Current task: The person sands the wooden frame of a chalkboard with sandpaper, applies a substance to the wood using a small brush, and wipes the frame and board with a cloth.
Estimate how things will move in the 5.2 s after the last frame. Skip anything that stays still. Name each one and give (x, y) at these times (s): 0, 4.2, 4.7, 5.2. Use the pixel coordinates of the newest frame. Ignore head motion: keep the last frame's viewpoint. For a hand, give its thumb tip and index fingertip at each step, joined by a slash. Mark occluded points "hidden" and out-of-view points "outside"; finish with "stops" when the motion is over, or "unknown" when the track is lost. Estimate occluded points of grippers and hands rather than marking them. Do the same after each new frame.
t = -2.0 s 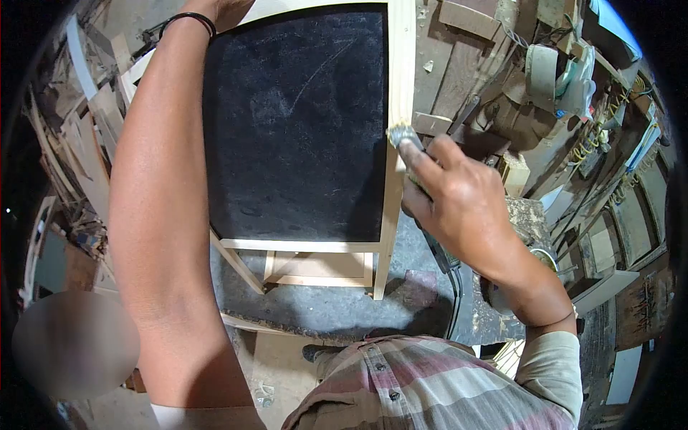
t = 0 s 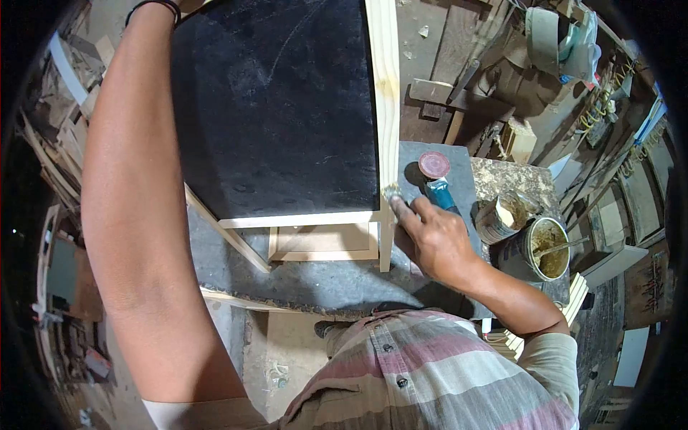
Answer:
small paint brush: (394, 198) hidden hidden (499, 223)

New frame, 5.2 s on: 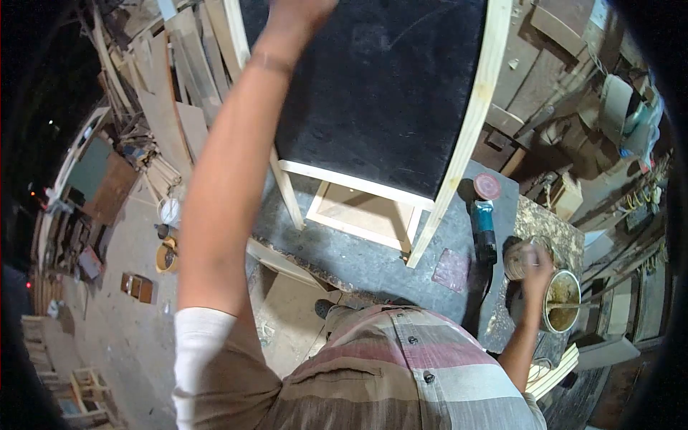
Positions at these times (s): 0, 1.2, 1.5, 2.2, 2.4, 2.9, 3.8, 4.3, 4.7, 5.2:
purplish sandpaper sheet with white backing: (451, 270) (375, 257) (273, 189) (316, 168) (316, 195) (300, 175) outside outside (259, 3) outside
left hand: outside (330, 268)/(341, 260) (240, 198)/(235, 185) (287, 182)/(274, 167) (289, 196)/(284, 185) (279, 170)/(264, 158) outside outside outside outside
right hand: (529, 251)/(528, 248) (349, 229)/(351, 207) outside outside outside outside outside outside outside outside

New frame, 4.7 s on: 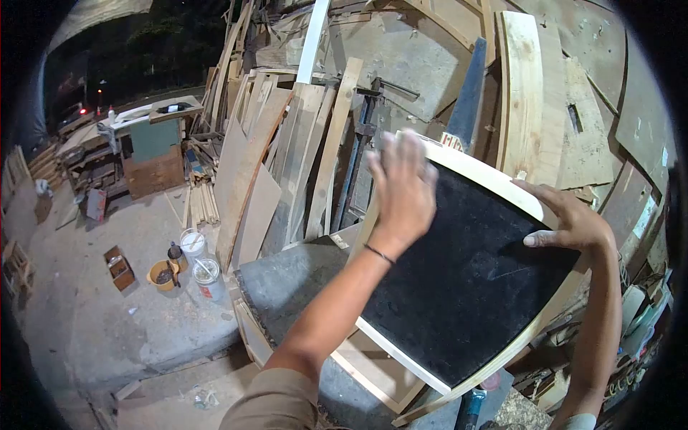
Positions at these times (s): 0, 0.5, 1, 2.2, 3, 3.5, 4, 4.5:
purplish sandpaper sheet with white backing: (404, 156) (446, 170) (415, 157) (423, 140) (544, 214) (609, 318) (588, 262) (509, 350)
left hand: (433, 168)/(416, 132) (469, 203)/(458, 166) (444, 165)/(422, 141) (446, 155)/(444, 142) (549, 231)/(546, 209) (608, 168)/(587, 168) (573, 210)/(545, 209) (569, 214)/(541, 201)
right hand: (527, 252)/(520, 182) (526, 256)/(518, 182) (528, 256)/(521, 183) (564, 269)/(577, 232) (559, 337)/(583, 300) (593, 332)/(616, 307) (562, 280)/(588, 252) (491, 363)/(502, 335)

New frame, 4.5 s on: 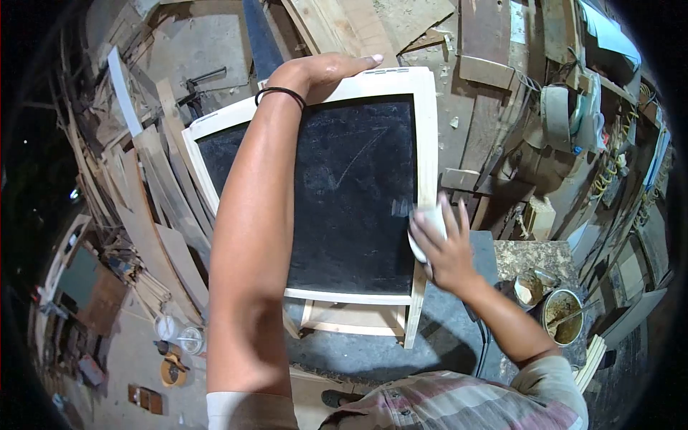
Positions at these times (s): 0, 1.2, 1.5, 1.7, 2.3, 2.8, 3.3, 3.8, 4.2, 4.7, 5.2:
purplish sandpaper sheet with white backing: (427, 231) (418, 214) (406, 213) (412, 217) (434, 196) (428, 170) (426, 178) (404, 152) (407, 149) (411, 145) (408, 134)
left hand: (380, 66)/(353, 76) (387, 61)/(372, 70) (390, 64)/(381, 71) (392, 62)/(391, 68) (397, 62)/(388, 68) (398, 58)/(388, 69) (398, 58)/(386, 69) (395, 58)/(386, 71) (397, 60)/(387, 71) (393, 59)/(387, 70) (388, 59)/(389, 72)
right hand: (420, 253)/(405, 224) (400, 205)/(437, 181) (383, 217)/(431, 185) (402, 217)/(429, 187) (425, 208)/(435, 188) (415, 159)/(433, 148) (425, 149)/(435, 140) (395, 127)/(409, 121) (400, 126)/(414, 123) (402, 122)/(418, 120) (400, 100)/(417, 103)

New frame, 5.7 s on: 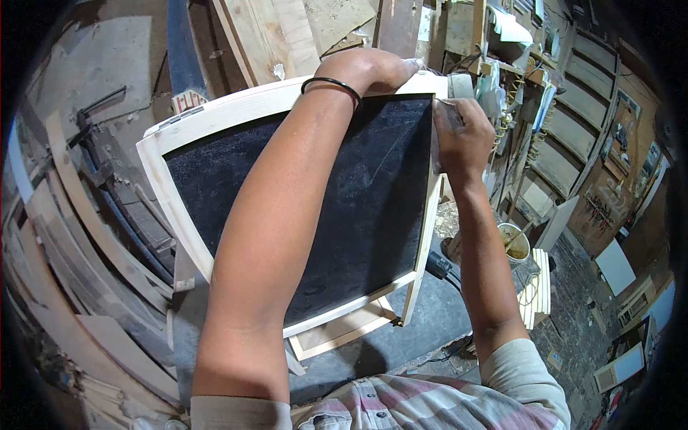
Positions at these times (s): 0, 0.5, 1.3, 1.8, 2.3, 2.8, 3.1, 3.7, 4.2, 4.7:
purplish sandpaper sheet with white backing: (445, 127) (441, 136) (433, 213) (433, 229) (421, 280) (430, 248) (441, 121) (424, 273) (441, 279) (451, 189)
left hand: (426, 65)/(393, 75) (423, 67)/(392, 78) (416, 68)/(391, 76) (413, 66)/(382, 65) (413, 65)/(392, 65) (412, 70)/(387, 75) (413, 69)/(386, 76) (415, 68)/(385, 68) (404, 73)/(380, 70) (418, 69)/(356, 58)
right hand: (439, 106)/(445, 106) (434, 119)/(444, 119) (429, 194)/(437, 199) (426, 218)/(435, 219) (416, 272)/(423, 273) (425, 235)/(430, 235) (438, 102)/(443, 103) (420, 261)/(425, 263) (438, 258)/(438, 255) (429, 193)/(448, 168)

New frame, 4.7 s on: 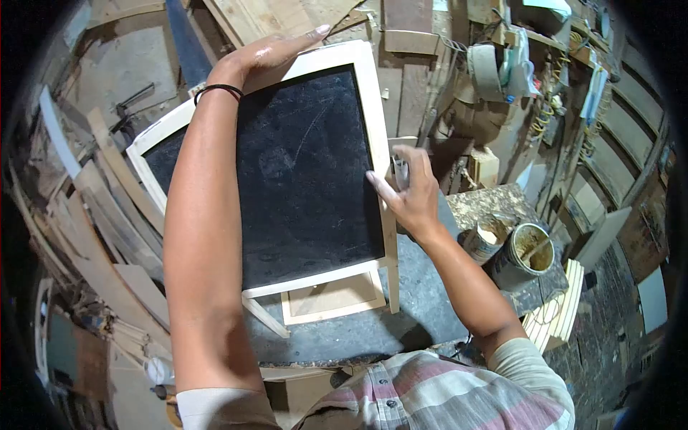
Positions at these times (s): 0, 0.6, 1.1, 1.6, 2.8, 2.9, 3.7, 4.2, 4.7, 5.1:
purplish sandpaper sheet with white backing: (401, 174) (425, 260) (403, 281) (328, 289) (288, 286) (273, 288) (245, 293) (360, 269) (376, 263) (315, 279)
left hand: (332, 43)/(298, 43) (350, 283)/(347, 269) (315, 302)/(306, 281) (216, 276)/(195, 265) (187, 192)/(175, 188) (176, 197)/(171, 192) (170, 199)/(173, 199) (169, 199)/(167, 190) (167, 200)/(164, 192) (170, 198)/(172, 197)
right hand: (371, 176)/(398, 148) (416, 262)/(420, 240) (384, 277)/(385, 271) (322, 288)/(321, 279) (294, 288)/(283, 280) (280, 292)/(271, 285) (252, 297)/(248, 293) (365, 274)/(356, 267) (379, 266)/(371, 260) (321, 288)/(313, 281)

